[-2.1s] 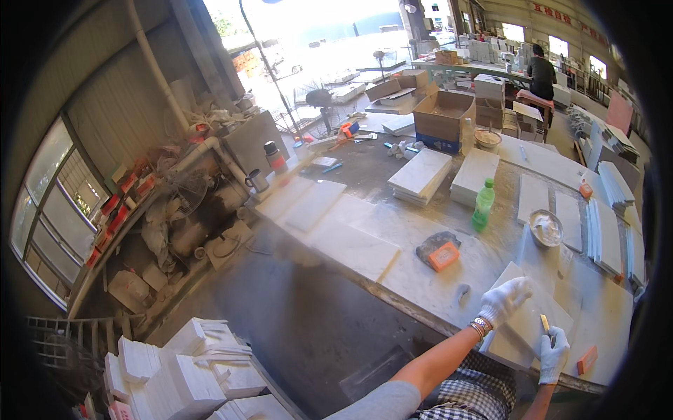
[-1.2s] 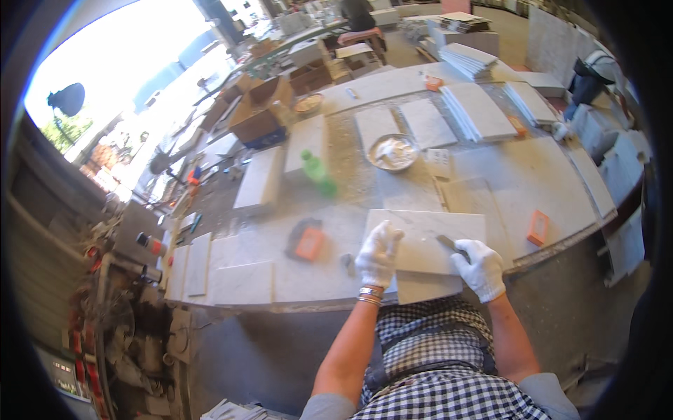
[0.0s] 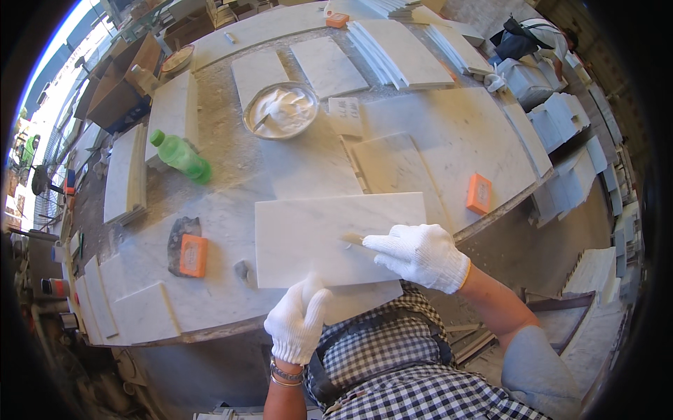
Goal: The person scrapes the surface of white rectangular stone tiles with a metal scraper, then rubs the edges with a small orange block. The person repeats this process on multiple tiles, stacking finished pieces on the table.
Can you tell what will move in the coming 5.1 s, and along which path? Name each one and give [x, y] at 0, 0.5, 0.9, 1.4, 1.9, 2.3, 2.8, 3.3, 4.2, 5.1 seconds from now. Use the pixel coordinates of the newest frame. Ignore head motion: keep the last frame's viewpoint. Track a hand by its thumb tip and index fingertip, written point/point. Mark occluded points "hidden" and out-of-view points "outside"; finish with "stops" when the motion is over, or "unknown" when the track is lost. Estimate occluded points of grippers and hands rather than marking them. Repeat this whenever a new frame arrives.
metal scraper blade: [359, 241] [368, 252] [368, 250] [358, 239] [371, 245] [371, 243] [371, 242] [371, 241] [345, 179] [317, 129]
small white squeeze bottle: [312, 286] [315, 284] [317, 284] [322, 282] [327, 273] [327, 268] [327, 266] [332, 270] hidden hidden
left hand: [325, 292]/[310, 281] [325, 292]/[311, 287] [324, 291]/[311, 286] [326, 291]/[312, 286] [331, 281]/[314, 281] [329, 278]/[309, 283] [330, 276]/[309, 283] [334, 283]/[315, 284] [308, 244]/[288, 230] [314, 245]/[296, 235]
right hand: [387, 259]/[373, 244] [391, 268]/[379, 256] [392, 263]/[380, 251] [385, 262]/[374, 250] [390, 269]/[386, 249] [388, 269]/[385, 247] [386, 267]/[385, 247] [387, 267]/[385, 247] [364, 207]/[361, 184] [332, 150]/[329, 129]

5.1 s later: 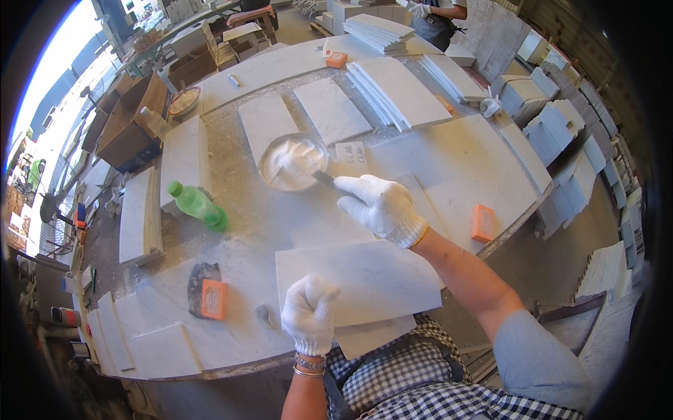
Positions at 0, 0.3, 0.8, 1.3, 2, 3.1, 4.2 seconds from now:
metal scraper blade: [329, 181] [393, 253] [408, 298] [401, 306] [407, 307] [412, 301] [418, 291]
small white squeeze bottle: hidden hidden [349, 338] [369, 333] [376, 328] [380, 321] [294, 220]
left hand: [332, 288]/[314, 279] [333, 303]/[315, 293] [355, 343]/[340, 331] [367, 337]/[355, 329] [372, 336]/[359, 329] [377, 331]/[359, 332] [301, 224]/[282, 216]
right hand: [345, 201]/[340, 180] [410, 275]/[408, 254] [423, 317]/[422, 302] [415, 330]/[412, 312] [417, 333]/[416, 316] [422, 328]/[425, 309] [426, 313]/[427, 295]

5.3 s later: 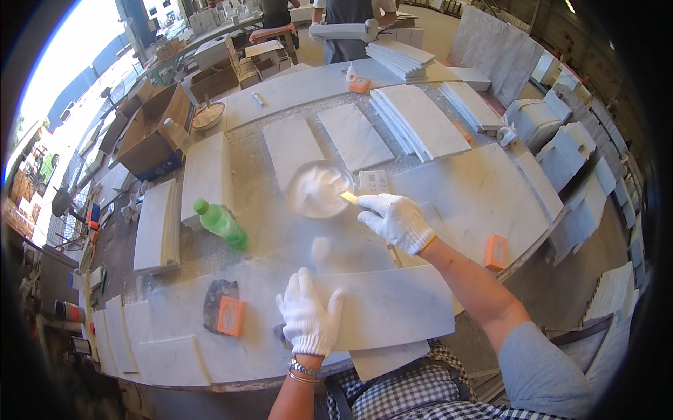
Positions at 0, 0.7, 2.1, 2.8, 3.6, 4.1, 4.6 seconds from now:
metal scraper blade: [352, 198] [405, 287] [412, 284] [413, 283] [413, 281] [413, 281] [408, 272]
left hand: [340, 294]/[302, 271] [381, 356]/[346, 325] [381, 300]/[332, 277] [381, 324]/[355, 296] [396, 332]/[357, 300] [398, 321]/[353, 289] [334, 303]/[305, 283]
right hand: [362, 217]/[361, 201] [422, 307]/[419, 289] [422, 304]/[425, 287] [421, 303]/[426, 286] [421, 301]/[426, 285] [421, 301]/[425, 285] [418, 294]/[422, 276]

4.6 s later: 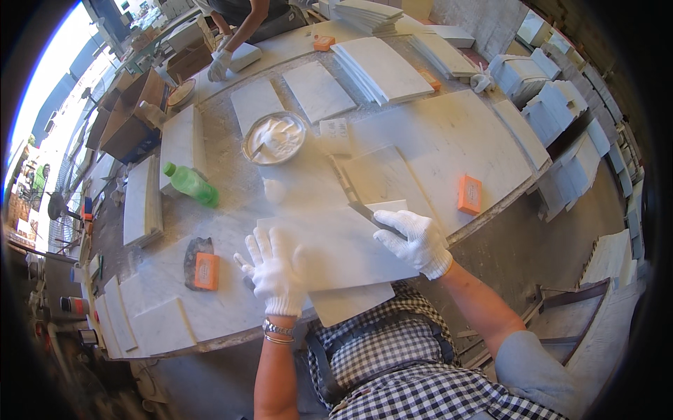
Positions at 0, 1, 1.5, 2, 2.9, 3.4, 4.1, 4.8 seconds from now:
metal scraper blade: [365, 212] [305, 153] [377, 257] [405, 258] [444, 247] [398, 292] [391, 293] [372, 289]
left hand: [299, 249]/[270, 231] [304, 251]/[280, 234] [301, 247]/[275, 229] [387, 288]/[353, 253] [451, 350]/[453, 324] [398, 293]/[400, 285] [359, 288]/[370, 285] [375, 296]/[378, 293]
right hand: [378, 234]/[379, 216] [316, 167]/[315, 153] [397, 275]/[391, 255] [419, 279]/[421, 262] [448, 274]/[456, 256] [405, 310]/[408, 284] [403, 317]/[400, 294] [392, 310]/[387, 287]

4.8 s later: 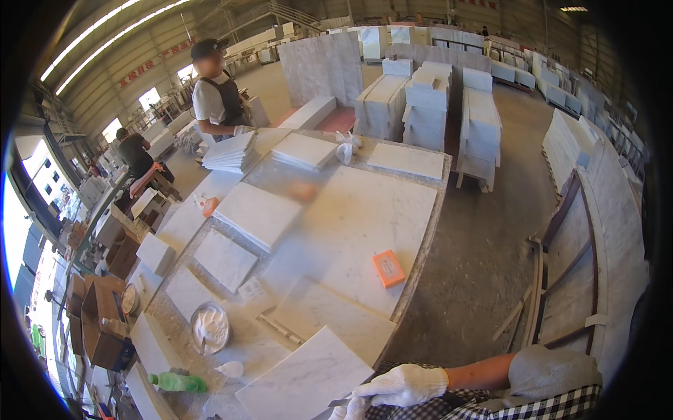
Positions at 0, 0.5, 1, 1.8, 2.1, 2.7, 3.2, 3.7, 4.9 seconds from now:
metal scraper blade: [345, 400] [338, 401] [344, 401] [343, 399] [349, 393] [359, 382] [362, 377] [367, 366] [372, 361]
left hand: [359, 398]/[363, 393] [349, 397]/[357, 390] [356, 400]/[361, 395] [322, 407]/[330, 398] [336, 404]/[344, 399] [289, 395]/[257, 388] [303, 392]/[266, 380] [312, 384]/[274, 373] [386, 391]/[358, 370]
right hand: [375, 403]/[355, 393] [379, 393]/[363, 378] [372, 404]/[352, 393] [374, 401]/[351, 394] [370, 409]/[346, 399] [380, 387]/[362, 377] [382, 384]/[366, 372] [386, 375]/[372, 361] [391, 369]/[377, 355]

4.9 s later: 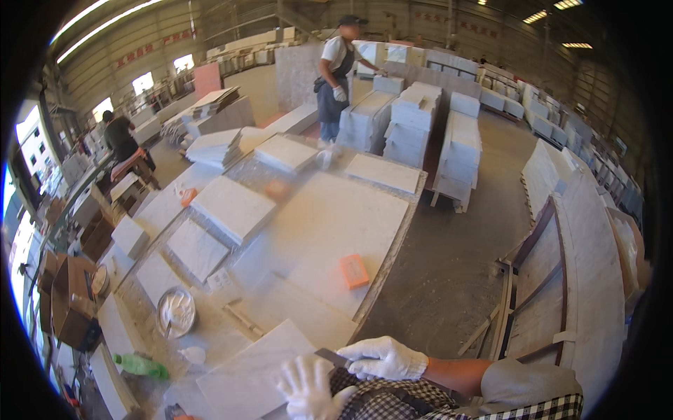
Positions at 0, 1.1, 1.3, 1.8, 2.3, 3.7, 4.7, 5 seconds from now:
metal scraper blade: [333, 357] [303, 350] [276, 365] [279, 365] [277, 370] [275, 378] [276, 358] [276, 362]
left hand: [347, 390]/[319, 366] [360, 403]/[339, 378] [304, 406]/[252, 383] [292, 411]/[231, 385] [293, 413]/[232, 385] [291, 411]/[230, 384] stops
right hand: [352, 367]/[339, 352] [321, 353]/[315, 348] [297, 363]/[281, 358] [301, 366]/[279, 360] [297, 363]/[276, 362] [287, 357]/[271, 365] [291, 355]/[276, 359] [292, 360]/[278, 365]

